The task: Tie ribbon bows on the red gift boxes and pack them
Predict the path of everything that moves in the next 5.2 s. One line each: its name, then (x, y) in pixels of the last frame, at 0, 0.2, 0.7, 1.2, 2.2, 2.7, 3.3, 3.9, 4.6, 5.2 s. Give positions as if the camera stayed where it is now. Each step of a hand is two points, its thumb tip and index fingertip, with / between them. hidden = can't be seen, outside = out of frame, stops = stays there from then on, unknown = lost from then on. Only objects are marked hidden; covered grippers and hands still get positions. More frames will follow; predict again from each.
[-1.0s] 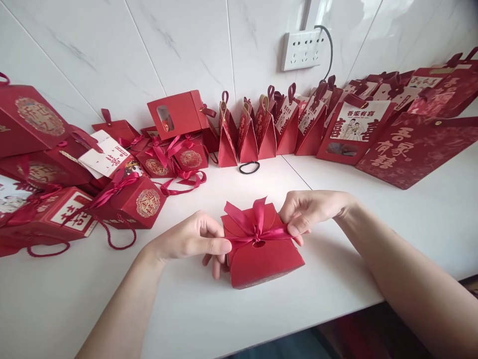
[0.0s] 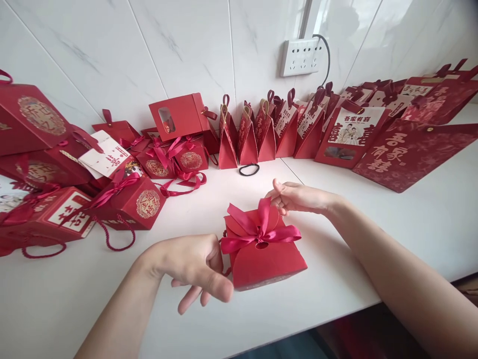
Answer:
red gift box with satin bow: (264, 247) (264, 247) (261, 256) (263, 255) (239, 194) (240, 192) (239, 193) (238, 194) (238, 194) (240, 189)
left hand: (239, 305)/(206, 295) (241, 300)/(219, 289) (207, 195)/(191, 216) (225, 296)/(216, 281) (221, 196)/(223, 186) (230, 213)/(224, 189) (211, 189)/(211, 193) (242, 215)/(241, 222) (240, 215)/(239, 222) (209, 199)/(208, 206)
right hand: (271, 180)/(268, 208) (273, 181)/(273, 216) (278, 174)/(278, 195) (318, 278)/(250, 224) (258, 218)/(248, 164) (264, 212)/(251, 163) (262, 212)/(251, 165) (260, 213)/(249, 165) (261, 212)/(250, 165) (261, 210)/(252, 161)

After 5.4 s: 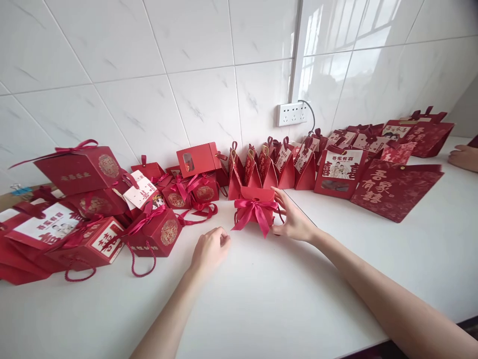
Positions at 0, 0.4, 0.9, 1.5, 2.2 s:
red gift box with satin bow: (257, 207) (265, 197) (251, 212) (245, 222) (246, 221)
left hand: (226, 239)/(226, 244) (226, 241)/(228, 245) (228, 221)/(221, 216) (243, 240)/(249, 245) (239, 237)/(242, 242)
right hand: (271, 227)/(268, 188) (269, 216)/(278, 182) (268, 232)/(265, 191) (264, 241)/(258, 198) (265, 241)/(258, 198)

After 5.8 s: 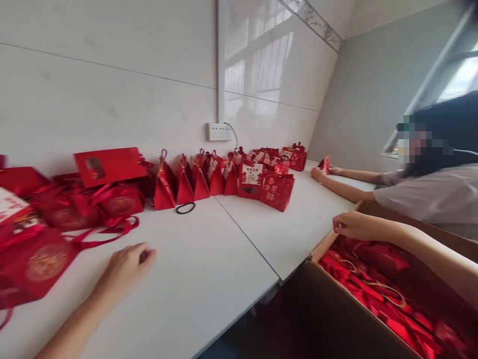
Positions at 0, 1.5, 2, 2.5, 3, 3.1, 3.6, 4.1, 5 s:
small red hexagonal gift box with gold emblem and bow: (30, 267) (115, 263) (133, 241) (141, 234) (147, 235) (147, 234) (146, 234) (148, 235) (142, 237)
right hand: (334, 226)/(336, 232) (152, 247)/(155, 234) (171, 225)/(155, 225) (157, 233)/(171, 238) (161, 223)/(176, 229) (162, 221)/(177, 228) (161, 219)/(179, 230) (162, 220)/(179, 226) (159, 227)/(174, 227)

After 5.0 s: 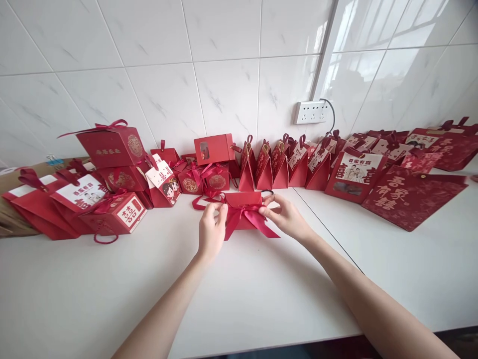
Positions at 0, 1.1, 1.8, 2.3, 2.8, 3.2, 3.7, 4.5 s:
small red hexagonal gift box with gold emblem and bow: (243, 210) (120, 237) (82, 257) (82, 257) (25, 275) outside outside outside
left hand: (227, 204)/(226, 210) (128, 249)/(107, 232) (167, 267)/(170, 262) (143, 262)/(142, 253) (110, 266)/(114, 252) (52, 285)/(29, 274) (70, 283)/(19, 285) (76, 285)/(58, 279)
right hand: (258, 206)/(264, 209) (260, 216)/(260, 223) (259, 223)/(259, 231) (257, 224)/(256, 232) stops

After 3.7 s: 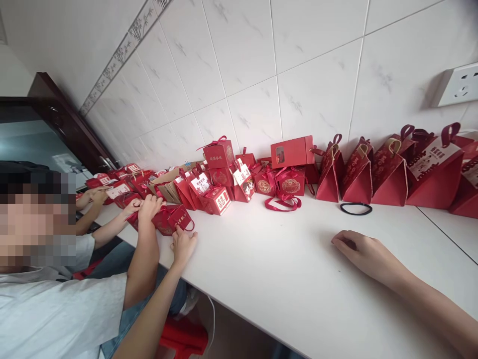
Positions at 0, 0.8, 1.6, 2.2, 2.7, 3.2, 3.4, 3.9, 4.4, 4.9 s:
small red hexagonal gift box with gold emblem and bow: (173, 219) (173, 220) (216, 222) (218, 224) (327, 211) (323, 214) (333, 217) (332, 214) (326, 214) (332, 216)
left hand: (193, 232)/(177, 225) (196, 234)/(189, 228) (209, 216)/(204, 201) (212, 230)/(211, 203) (320, 230)/(302, 190) (303, 230)/(309, 203) (302, 235)/(315, 208) (305, 208)/(299, 217) (323, 229)/(310, 206) (324, 231)/(304, 204)
right hand: (336, 240)/(336, 249) (336, 241)/(335, 249) (336, 238)/(335, 247) (336, 239)/(333, 245) (390, 205)/(361, 215) (343, 221)/(346, 224) (345, 219)/(355, 225) (345, 216)/(352, 222) (343, 217)/(345, 224) (354, 211)/(354, 225)

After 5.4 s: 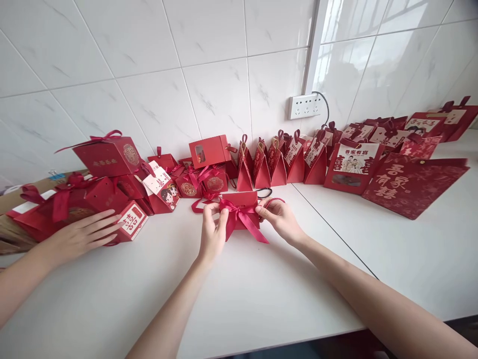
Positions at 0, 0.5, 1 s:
right hand: (255, 206)/(258, 214) (258, 202)/(262, 213) (261, 198)/(266, 213)

